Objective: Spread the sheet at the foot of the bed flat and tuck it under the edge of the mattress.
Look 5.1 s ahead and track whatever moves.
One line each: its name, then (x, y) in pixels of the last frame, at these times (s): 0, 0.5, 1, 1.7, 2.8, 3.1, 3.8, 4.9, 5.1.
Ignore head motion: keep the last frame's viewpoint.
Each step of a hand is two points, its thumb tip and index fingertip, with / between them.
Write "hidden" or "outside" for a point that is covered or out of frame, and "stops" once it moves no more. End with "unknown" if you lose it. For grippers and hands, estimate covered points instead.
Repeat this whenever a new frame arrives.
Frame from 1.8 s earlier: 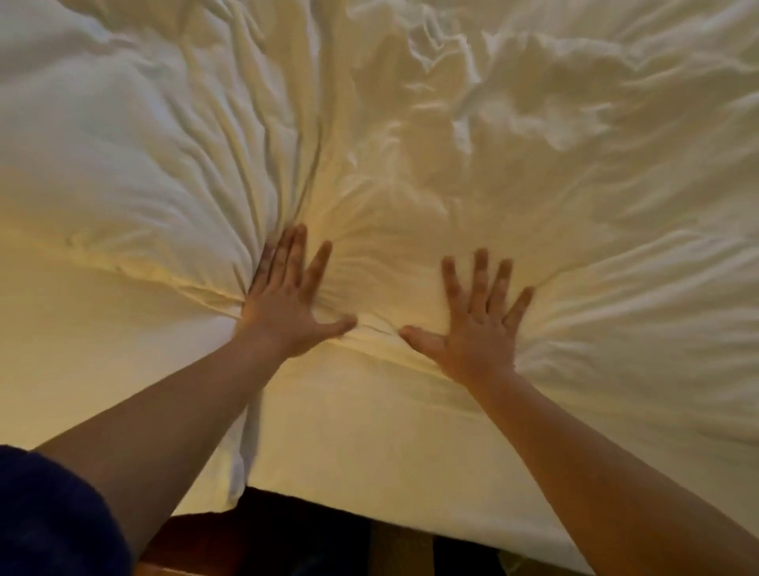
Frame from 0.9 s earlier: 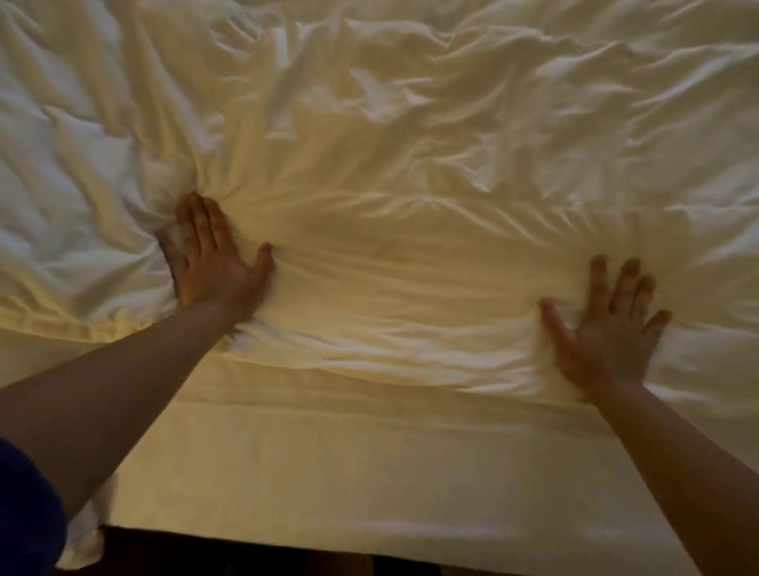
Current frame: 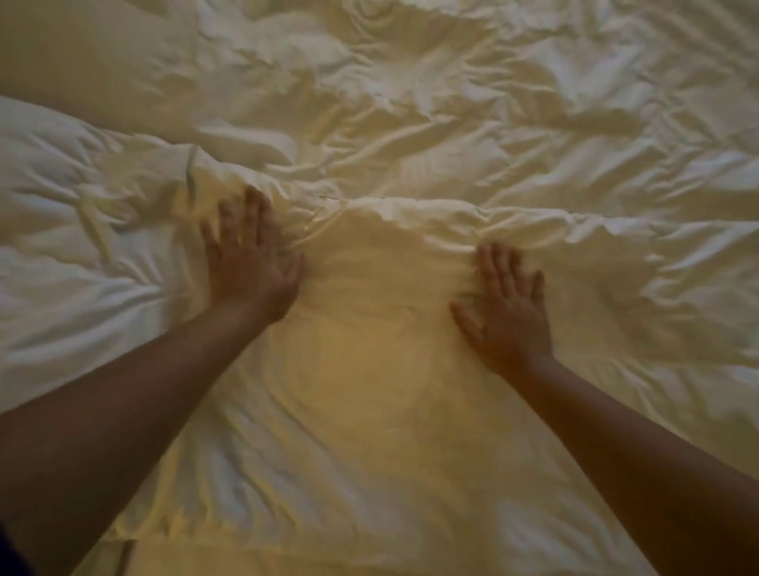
white quilted duvet: (403, 214) (388, 228) (372, 246) (227, 233) (101, 131) (96, 146) (65, 228) (271, 168) (266, 205)
left hand: (299, 249)/(258, 202) (270, 256)/(221, 205) (282, 369)/(255, 324) outside outside outside outside (14, 169)/outside (3, 172)/outside
right hand: (456, 303)/(485, 250) (464, 257)/(518, 223) (460, 348)/(495, 314) outside outside outside outside (196, 227)/(254, 192) (241, 263)/(278, 224)

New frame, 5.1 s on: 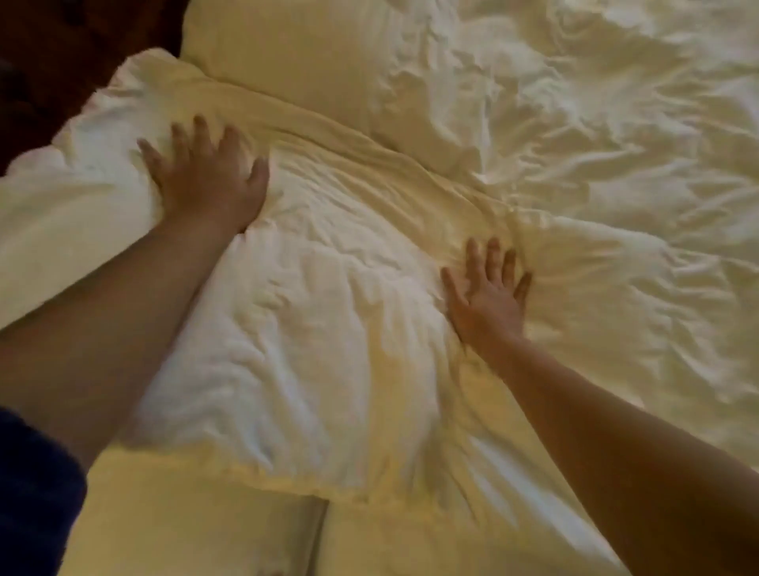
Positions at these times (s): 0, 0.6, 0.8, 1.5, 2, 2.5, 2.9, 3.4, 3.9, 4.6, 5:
white quilted duvet: (451, 214) (499, 292) (542, 299) (603, 324) (696, 280) (650, 296) (712, 381) outside stops
left hand: (264, 157)/(226, 130) (405, 389)/(394, 333) (375, 373)/(347, 325) (450, 432)/(398, 393) (569, 321)/(566, 275) (572, 312)/(539, 261) (594, 494)/(580, 430) (608, 537)/(575, 515) unknown
right hand: (446, 273)/(477, 239) (496, 433)/(513, 377) (562, 449)/(595, 393) (664, 529)/(691, 474) (586, 337)/(599, 289) (726, 336)/outside (672, 556)/(698, 502) outside unknown

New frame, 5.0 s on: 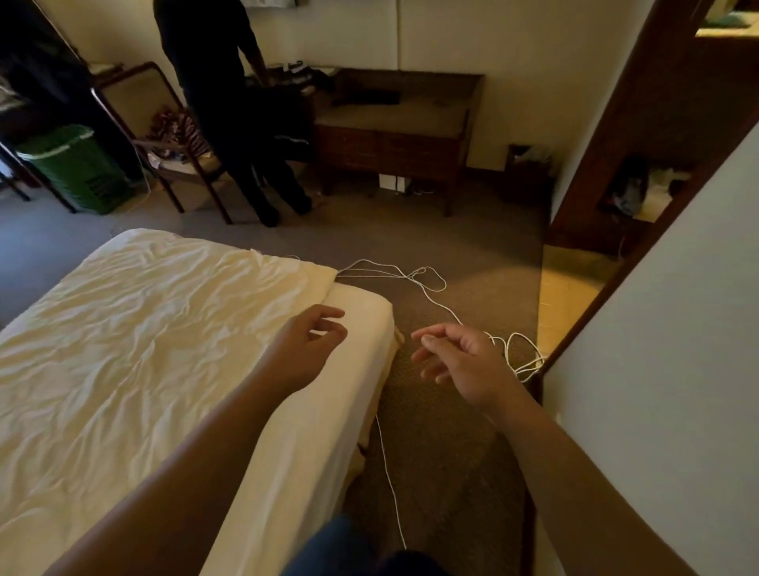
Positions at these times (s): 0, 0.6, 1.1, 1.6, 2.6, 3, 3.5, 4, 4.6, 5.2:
white quilted duvet: (130, 368) (130, 368) (130, 368) (130, 368) (130, 368) (130, 368) (130, 368) (130, 368) (106, 264) (48, 215)
left hand: (342, 321)/(346, 313) (394, 216)/(397, 211) (417, 162)/(419, 162) (336, 138)/(336, 137) (189, 96)/(187, 96) (140, 114)/(137, 114) (86, 156)/(81, 158) (111, 220)/(95, 230) (134, 228)/(114, 240) (89, 191)/(81, 202)
right hand: (428, 337)/(415, 340) (443, 211)/(435, 214) (444, 156)/(438, 160) (353, 128)/(351, 132) (199, 91)/(199, 95) (144, 103)/(144, 106) (98, 144)/(99, 148) (101, 219)/(102, 225) (110, 244)/(117, 249) (62, 201)/(68, 207)

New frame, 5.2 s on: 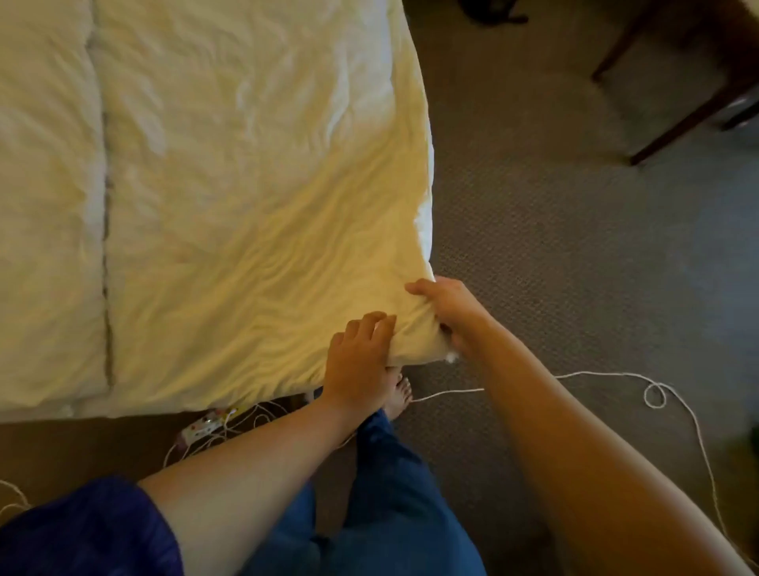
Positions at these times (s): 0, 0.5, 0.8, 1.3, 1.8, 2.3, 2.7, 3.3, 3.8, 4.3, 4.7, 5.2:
white quilted duvet: (202, 190) outside outside outside (56, 255) (63, 278) (97, 270) (139, 285) (122, 244) (126, 249) (133, 276) (157, 270)
left hand: (401, 361)/(390, 321) (208, 342)/(205, 318) (50, 338)/(74, 328) outside/(11, 329) (113, 385)/(121, 383) (51, 390)/(81, 396) (82, 396)/(101, 401) (103, 393)/(114, 400) (99, 392)/(74, 408) (144, 338)/(108, 342) (149, 339)/(108, 347) (205, 314)/(172, 315)
right hand: (403, 287)/(405, 291) (216, 268)/(229, 265) (111, 235)/(121, 236) (35, 225)/(36, 220) (122, 317)/(128, 299) (99, 332)/(108, 306) (115, 342)/(123, 326) (242, 402)/(237, 401) (176, 300)/(168, 293) (94, 242)/(94, 236) (166, 312)/(140, 294) (209, 309)/(183, 291)

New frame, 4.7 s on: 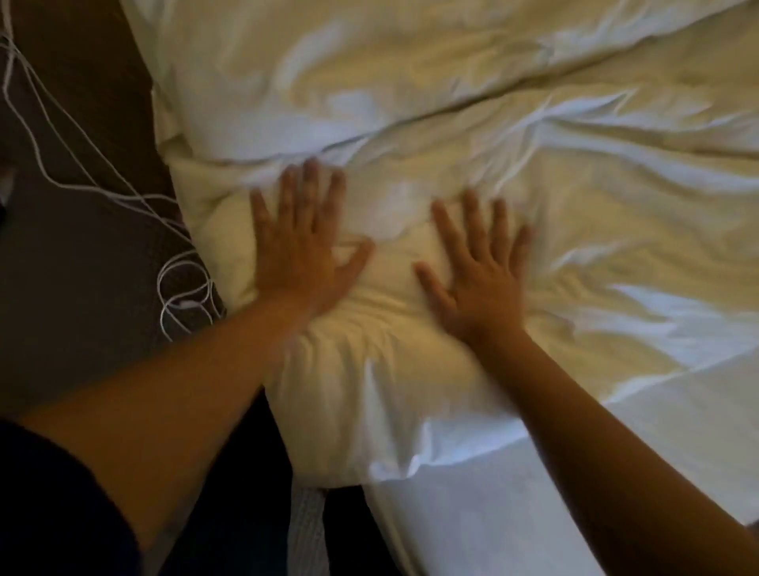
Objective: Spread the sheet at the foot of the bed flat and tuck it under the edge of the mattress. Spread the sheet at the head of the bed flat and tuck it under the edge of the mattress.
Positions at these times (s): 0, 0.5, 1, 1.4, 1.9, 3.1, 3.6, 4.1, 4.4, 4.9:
white quilted duvet: (463, 166) (495, 228) (462, 273) (429, 270) (446, 148) (486, 199) (513, 234) outside stops
left hand: (362, 242)/(329, 174) (434, 340)/(419, 282) (282, 420)/(285, 411) (287, 344)/(242, 336) (279, 259)/(222, 244) (394, 382)/(382, 323) (451, 427)/(457, 379) (404, 422)/(389, 348) (674, 533)/(645, 482) unknown
right hand: (422, 269)/(445, 211) (446, 348)/(467, 292) (511, 379)/(556, 324) (363, 326)/(388, 264) (471, 209)/(508, 152) (427, 381)/(430, 328) (469, 397)/(484, 336) (595, 379)/(616, 333) outside unknown

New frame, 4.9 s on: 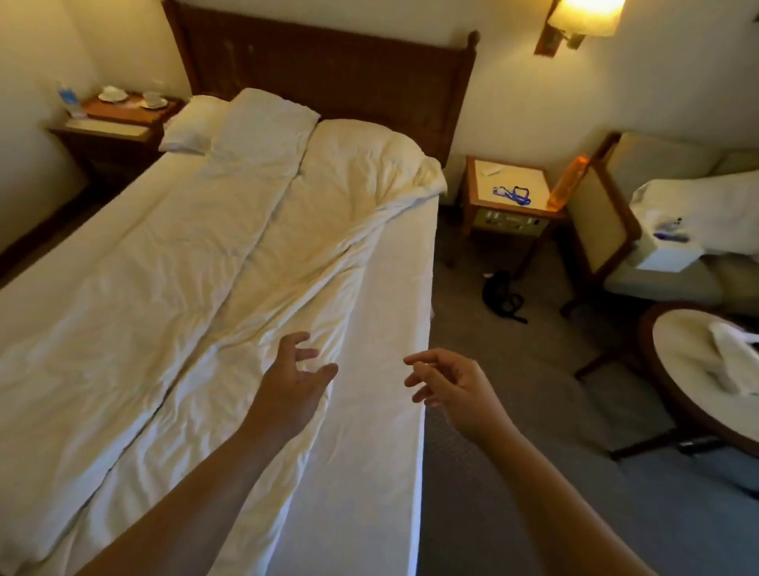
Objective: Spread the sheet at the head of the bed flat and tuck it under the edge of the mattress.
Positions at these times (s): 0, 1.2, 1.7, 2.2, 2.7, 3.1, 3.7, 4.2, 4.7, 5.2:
white quilted duvet: (213, 309) (213, 309) (213, 309) (213, 309) (213, 309) (258, 288) (257, 283) (243, 282) (221, 319) (212, 338)
left hand: (336, 366)/(315, 340) (617, 251)/(618, 254) (513, 164)/(516, 166) (403, 158)/(406, 159) (316, 206)/(323, 211) (317, 291)/(308, 288) (315, 271)/(306, 275) (257, 252)/(241, 255) (236, 314)/(220, 324) (225, 321)/(196, 346)
right hand: (419, 363)/(406, 363) (655, 243)/(642, 243) (545, 159)/(537, 161) (422, 148)/(420, 152) (341, 196)/(340, 200) (342, 272)/(334, 269) (330, 263)/(321, 262) (263, 223)/(270, 226) (262, 288)/(248, 289) (258, 291)/(240, 274)

